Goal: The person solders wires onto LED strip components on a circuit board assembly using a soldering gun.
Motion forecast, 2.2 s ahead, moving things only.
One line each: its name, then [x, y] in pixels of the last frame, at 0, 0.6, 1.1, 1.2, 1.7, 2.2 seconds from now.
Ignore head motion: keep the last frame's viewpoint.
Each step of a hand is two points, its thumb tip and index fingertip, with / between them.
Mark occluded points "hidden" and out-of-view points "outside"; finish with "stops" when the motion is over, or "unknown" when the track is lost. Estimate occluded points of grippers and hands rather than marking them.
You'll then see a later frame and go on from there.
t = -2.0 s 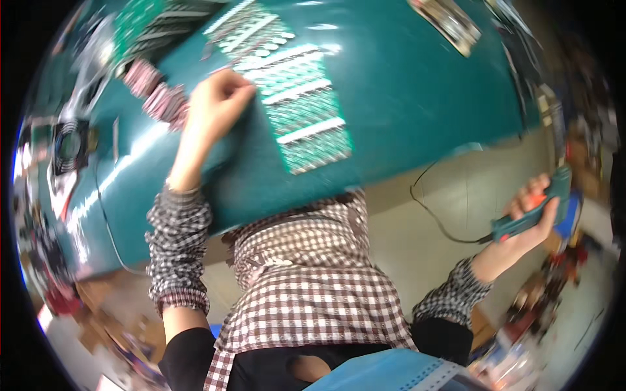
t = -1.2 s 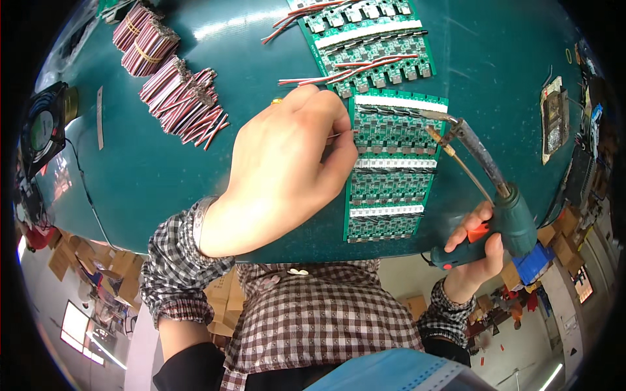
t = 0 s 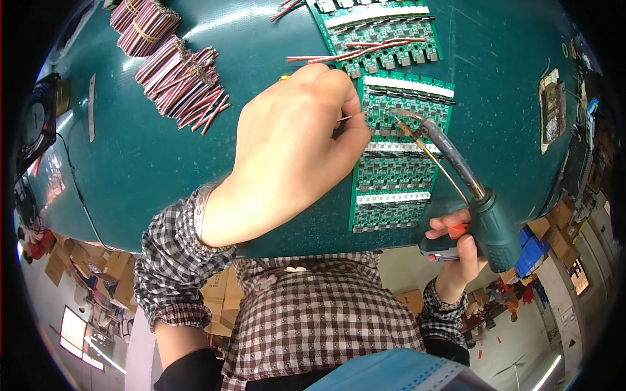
green soldering gun: [487, 215] [486, 187] [478, 190] stops
short red and white wire: [346, 118] [337, 87] stops
left hand: [343, 118]/[343, 110] [334, 83]/[332, 78] stops
right hand: [464, 238]/[456, 211] [466, 212]/[458, 182] [456, 213]/[444, 192] [456, 213]/[444, 192] [454, 217]/[451, 180] [452, 214]/[449, 178]

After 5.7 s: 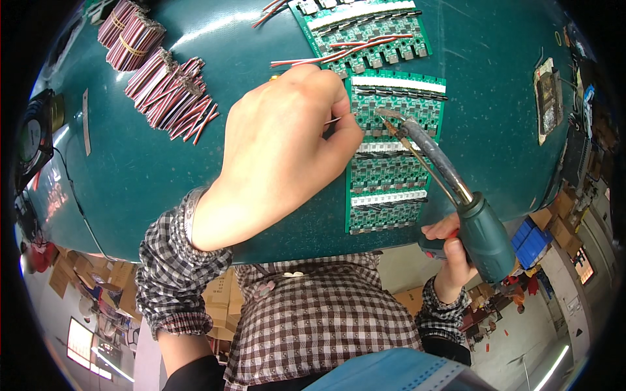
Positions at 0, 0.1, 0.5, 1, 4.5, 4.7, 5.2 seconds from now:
green soldering gun: [477, 219] [477, 219] [481, 218] [478, 219] [485, 215] [512, 220] [552, 206]
short red and white wire: hidden [335, 120] [333, 122] [334, 123] [338, 121] [326, 124] [302, 126]
right hand: [449, 243]/[448, 212] [451, 242]/[448, 212] [457, 241]/[451, 210] [456, 242]/[447, 213] [461, 239]/[459, 206] [495, 235]/[490, 209] [542, 196]/[542, 186]

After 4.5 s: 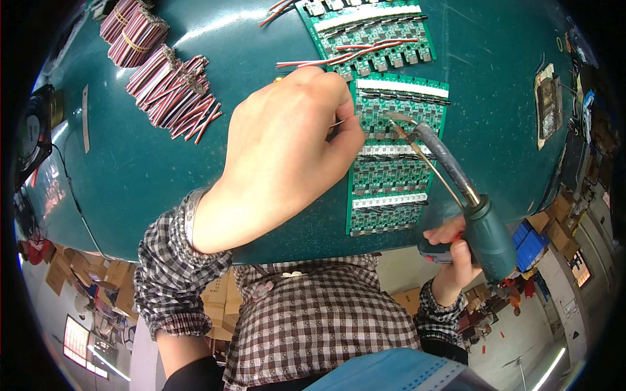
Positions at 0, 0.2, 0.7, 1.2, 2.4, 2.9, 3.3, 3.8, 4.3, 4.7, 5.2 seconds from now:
green soldering gun: [483, 221] [510, 226] [550, 212] [488, 217] [476, 215] [476, 215] [481, 217] [494, 218] [514, 218] [531, 218] [552, 220]
short red and white wire: [338, 123] [330, 127] [307, 129] [323, 125] hidden [331, 122] [330, 122] [329, 122] [321, 120] stops
left hand: [338, 120]/[335, 113] [335, 125]/[330, 119] [314, 127]/[309, 120] [320, 125]/[318, 117] unknown
right hand: [458, 244]/[458, 211] [492, 241]/[488, 215] [541, 202]/[540, 193] [465, 252]/[452, 214] [448, 245]/[451, 199] [447, 243]/[449, 202] [452, 244]/[451, 206] [472, 244]/[466, 215] [506, 229]/[496, 209] [527, 223]/[520, 207] [547, 218]/[544, 202]

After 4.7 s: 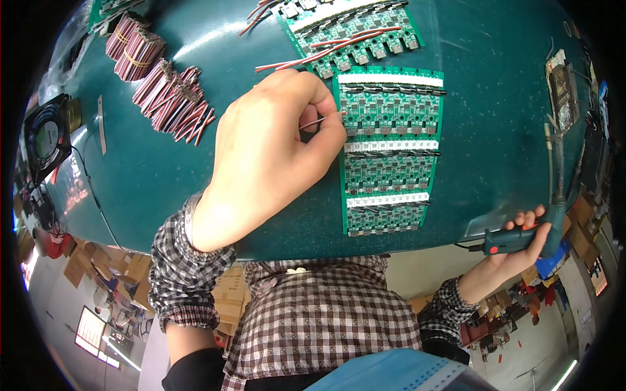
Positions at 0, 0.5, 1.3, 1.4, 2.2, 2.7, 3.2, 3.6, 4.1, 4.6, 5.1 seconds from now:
green soldering gun: [552, 222] [573, 226] [547, 212] [546, 209] [546, 203] [545, 202] [544, 199] [544, 201] [547, 195] stops
short red and white wire: [318, 121] [321, 120] [328, 113] [328, 113] [327, 117] [333, 110] [331, 109] [307, 86] stops
short red and white wire: hidden hidden hidden hidden hidden hidden hidden hidden [219, 124] [244, 135] [307, 140]
left hand: [327, 123]/[319, 116] [317, 126]/[309, 120] [185, 125]/[175, 117] [188, 124]/[178, 118] [327, 179]/[343, 138] [326, 166]/[345, 123] [319, 155]/[343, 118] [205, 154]/[197, 136] [203, 146]/[193, 147] [237, 142]/[227, 136] [294, 146]/[303, 140]
right hand: [546, 228]/[540, 210] [568, 223]/[566, 206] [543, 221]/[536, 200] [541, 220]/[534, 200] [543, 214]/[534, 192] [541, 214]/[532, 192] [540, 214]/[532, 191] [542, 211]/[533, 188] [544, 207]/[536, 187] [544, 203]/[535, 183] [542, 203]/[532, 184]

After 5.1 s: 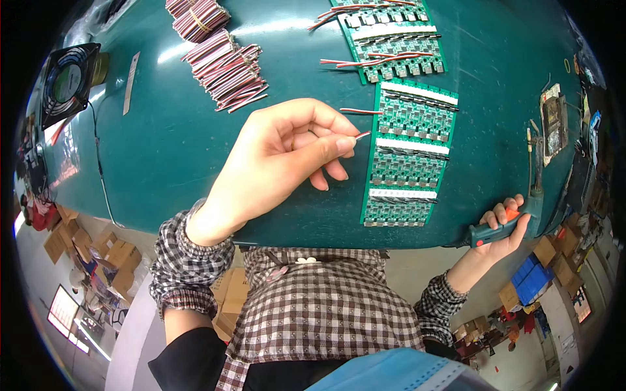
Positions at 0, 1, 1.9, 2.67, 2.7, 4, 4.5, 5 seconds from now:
green soldering gun: [531, 207] [511, 188] [519, 188] [530, 204] [530, 203] [536, 220] [546, 191] [546, 174]
short red and white wire: [356, 138] [433, 199] [450, 199] [303, 118] [295, 116] [324, 128] [275, 95] hidden
left hand: [345, 140]/[351, 137] [415, 200]/[411, 162] [436, 210]/[452, 189] [306, 135]/[301, 118] [302, 131]/[298, 115] [313, 135]/[317, 114] [260, 106]/[263, 98] [264, 109]/[269, 90]
right hand: [527, 218]/[519, 201] [462, 213]/[484, 173] [469, 197]/[496, 170] [509, 209]/[514, 191] [511, 209]/[515, 192] [522, 218]/[524, 203] [552, 188]/[546, 174] [542, 166]/[537, 187]

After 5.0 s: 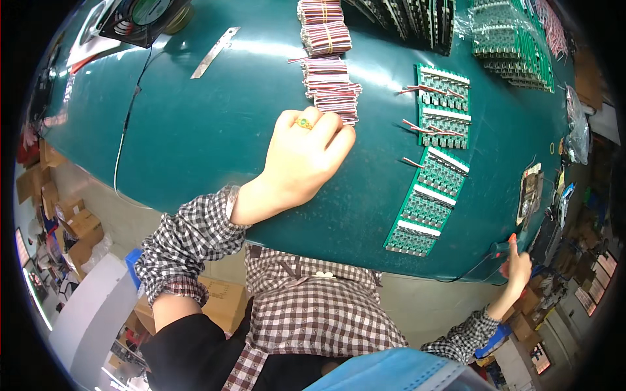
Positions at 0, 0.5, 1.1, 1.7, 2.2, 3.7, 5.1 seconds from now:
green soldering gun: [518, 239] [531, 229] stops
loose pile of red and white wires: [331, 88] [339, 91] [341, 92] [336, 99] [343, 101] [341, 77] [355, 91]
left hand: [334, 144]/[347, 132] [327, 120]/[327, 109] [310, 68]/[311, 65] [334, 157]/[332, 128] [329, 131]/[326, 131] [344, 80]/[327, 61] [358, 121]/[369, 60]
right hand: [516, 233]/[509, 249] [363, 79]/[357, 60] [352, 82]/[348, 58] [341, 81]/[346, 63] [351, 94]/[355, 78] [346, 112]/[335, 91] [379, 121]/[393, 103]

